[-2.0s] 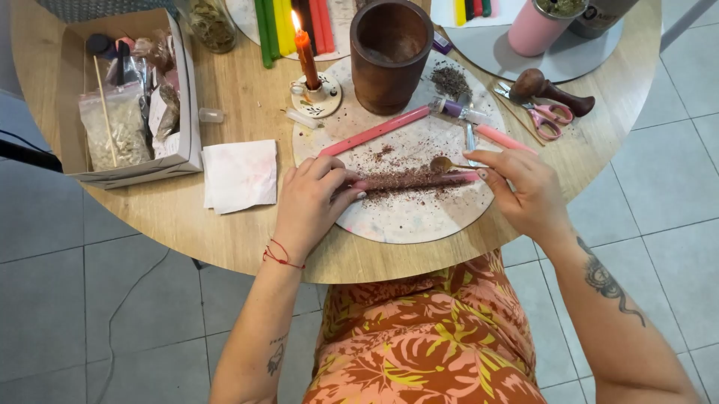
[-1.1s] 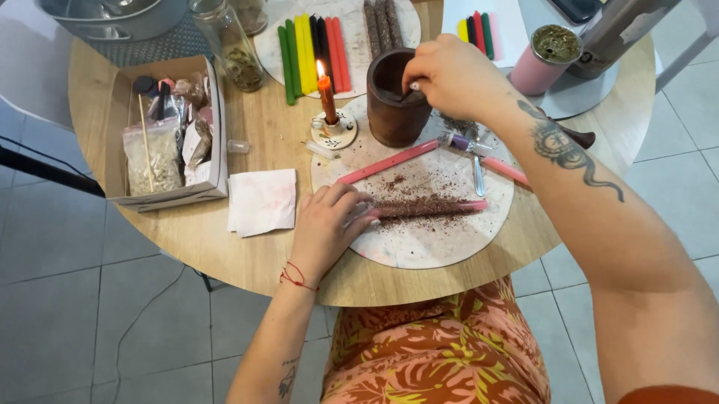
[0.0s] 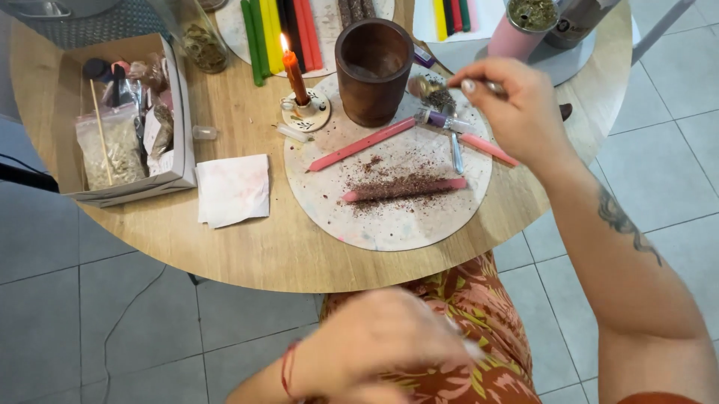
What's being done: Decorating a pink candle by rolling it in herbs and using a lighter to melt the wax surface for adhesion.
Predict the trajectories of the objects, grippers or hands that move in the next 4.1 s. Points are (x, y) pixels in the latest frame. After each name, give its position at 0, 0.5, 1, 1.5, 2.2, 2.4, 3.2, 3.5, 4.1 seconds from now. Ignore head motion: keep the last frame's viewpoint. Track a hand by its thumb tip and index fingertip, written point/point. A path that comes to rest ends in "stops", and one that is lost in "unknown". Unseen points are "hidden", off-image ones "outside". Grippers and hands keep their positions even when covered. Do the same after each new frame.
small gold spoon with white handle: (445, 86) (469, 171) (462, 175) (474, 173) (473, 175) (477, 174) (479, 176) (464, 174) (392, 179)
herb-coated pink candle: (404, 190) (404, 190) (404, 190) (404, 190) (404, 190) (404, 190) (404, 190) (404, 190) (389, 195)
left hand: (428, 400)/(458, 347) (342, 223)/(347, 221) (349, 225)/(350, 221) (351, 224)/(352, 220) (352, 225)/(352, 222) (352, 225)/(351, 222) (352, 225)/(352, 222) (351, 224)/(351, 222) (351, 208)/(347, 195)
right hand: (466, 88)/(450, 84) (483, 169)/(467, 158) (482, 172)/(467, 166) (499, 174)/(482, 169) (496, 175)/(477, 171) (500, 175)/(482, 170) (503, 177)/(486, 169) (482, 174)/(465, 164) (413, 174)/(395, 158)

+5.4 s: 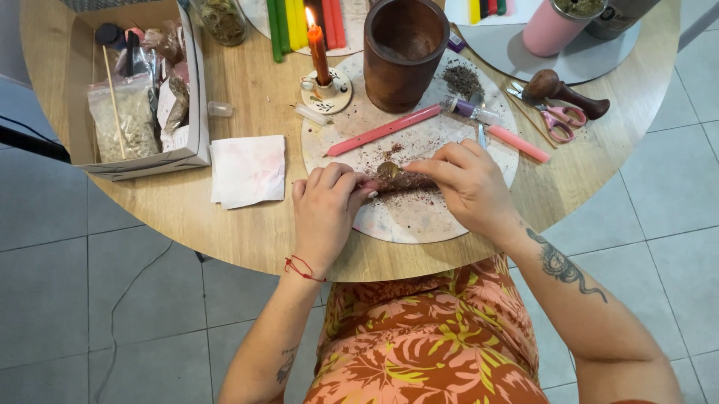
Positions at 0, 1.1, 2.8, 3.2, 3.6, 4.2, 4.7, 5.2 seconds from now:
small gold spoon with white handle: (403, 171) (499, 169) (429, 42) stops
short pink candle: (518, 144) (518, 144) (554, 144) (552, 142) (441, 88) (431, 85) (432, 91) (439, 102)
pink-handled scissors: (548, 111) (548, 111) (548, 111) (548, 111) (548, 111) (544, 109) (556, 109) (488, 123)
herb-coated pink candle: (404, 183) (425, 180) (438, 180) stops
left hand: (374, 192)/(365, 184) (373, 194)/(366, 183) outside/(432, 382) (541, 174)/(527, 118) (460, 89)/(463, 81) (428, 85)/(438, 81) (441, 95)/(443, 82) (453, 112)/(453, 91)
right hand: (433, 167)/(409, 162) (527, 173)/(505, 166) (563, 157)/(570, 152) (549, 164)/(547, 152) (549, 144)/(550, 135) (562, 131)/(563, 120) (573, 130)/(584, 104) (500, 141)/(497, 109)

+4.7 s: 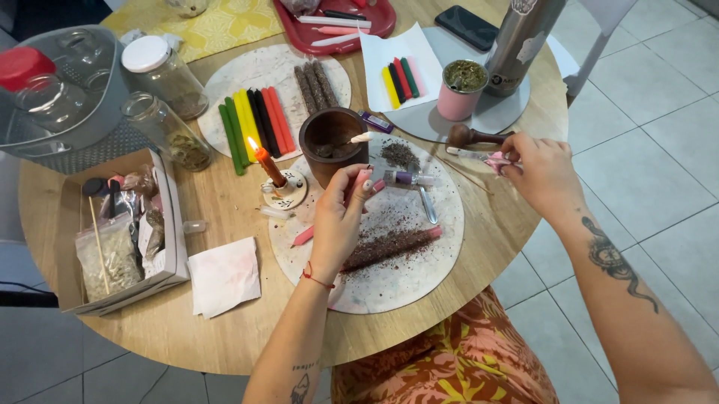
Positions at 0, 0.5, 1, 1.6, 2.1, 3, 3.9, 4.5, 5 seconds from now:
short pink candle: (362, 177) (372, 183) (370, 189) (384, 171) (396, 167) (423, 158) (461, 177) (472, 173) (458, 180)
pink-handled scissors: (485, 157) (424, 187) (411, 195) (428, 182) (430, 168) (447, 172) (443, 177) stops
left hand: (370, 179)/(371, 167) (387, 188)/(383, 171) (390, 195)/(382, 183) (403, 165)/(397, 153) (419, 164)/(418, 142) (427, 166)/(422, 160) (287, 209)/(299, 236) (297, 208)/(305, 237) (309, 201)/(304, 183)
right hand: (506, 171)/(506, 150) (439, 199)/(425, 175) (426, 207)/(413, 186) (438, 191)/(426, 170) (446, 175)/(441, 162) (461, 182)/(458, 178) (475, 186)/(469, 173) (473, 184)/(476, 172) (460, 184)/(462, 176)

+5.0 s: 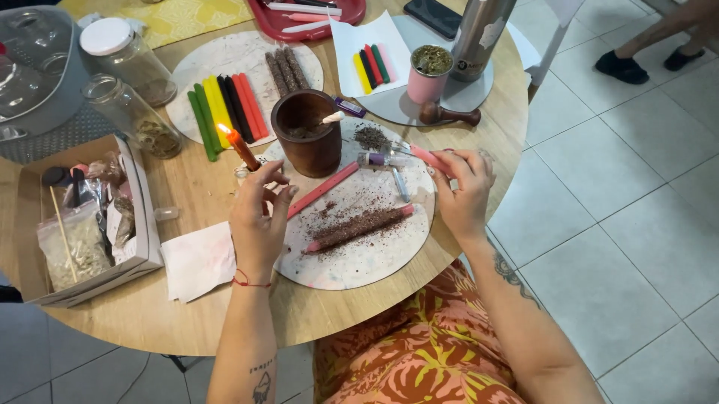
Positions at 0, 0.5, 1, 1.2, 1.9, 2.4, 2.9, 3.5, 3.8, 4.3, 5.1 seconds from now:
short pink candle: (431, 159) (319, 116) (260, 115) (260, 117) (271, 119) (302, 110) (409, 148) (459, 189) (438, 198) stops
left hand: (287, 179)/(282, 161) (311, 195)/(296, 216) (318, 203)/(300, 222) (319, 205)/(303, 224) (322, 202)/(306, 221) (326, 203)/(307, 223) (327, 201)/(307, 223) (307, 200)/(295, 222) (325, 255)/(313, 229) (323, 257)/(315, 238) (322, 249)/(315, 241)
right hand: (433, 163)/(435, 154) (327, 123)/(322, 108) (271, 120)/(260, 108) (271, 123)/(262, 111) (281, 127)/(273, 114) (303, 122)/(302, 102) (398, 162)/(409, 139) (448, 196)/(454, 180) (441, 201)/(438, 191) (439, 200)/(433, 193) (441, 195)/(436, 190)

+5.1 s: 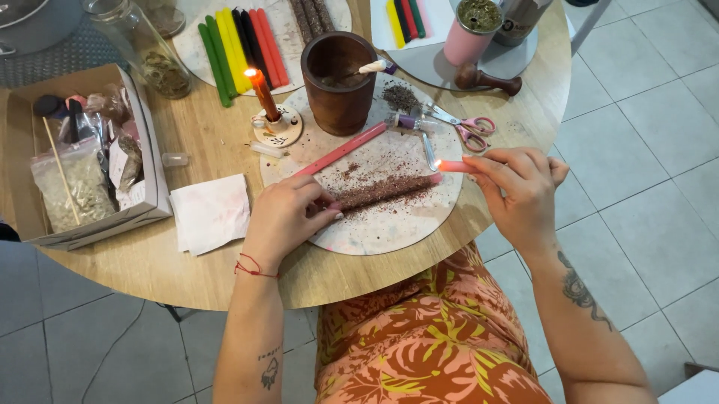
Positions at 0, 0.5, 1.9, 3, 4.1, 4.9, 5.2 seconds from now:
right hand: (474, 167)/(470, 161) (474, 161)/(467, 156) (480, 146)/(465, 156) (487, 147)/(461, 158) stops

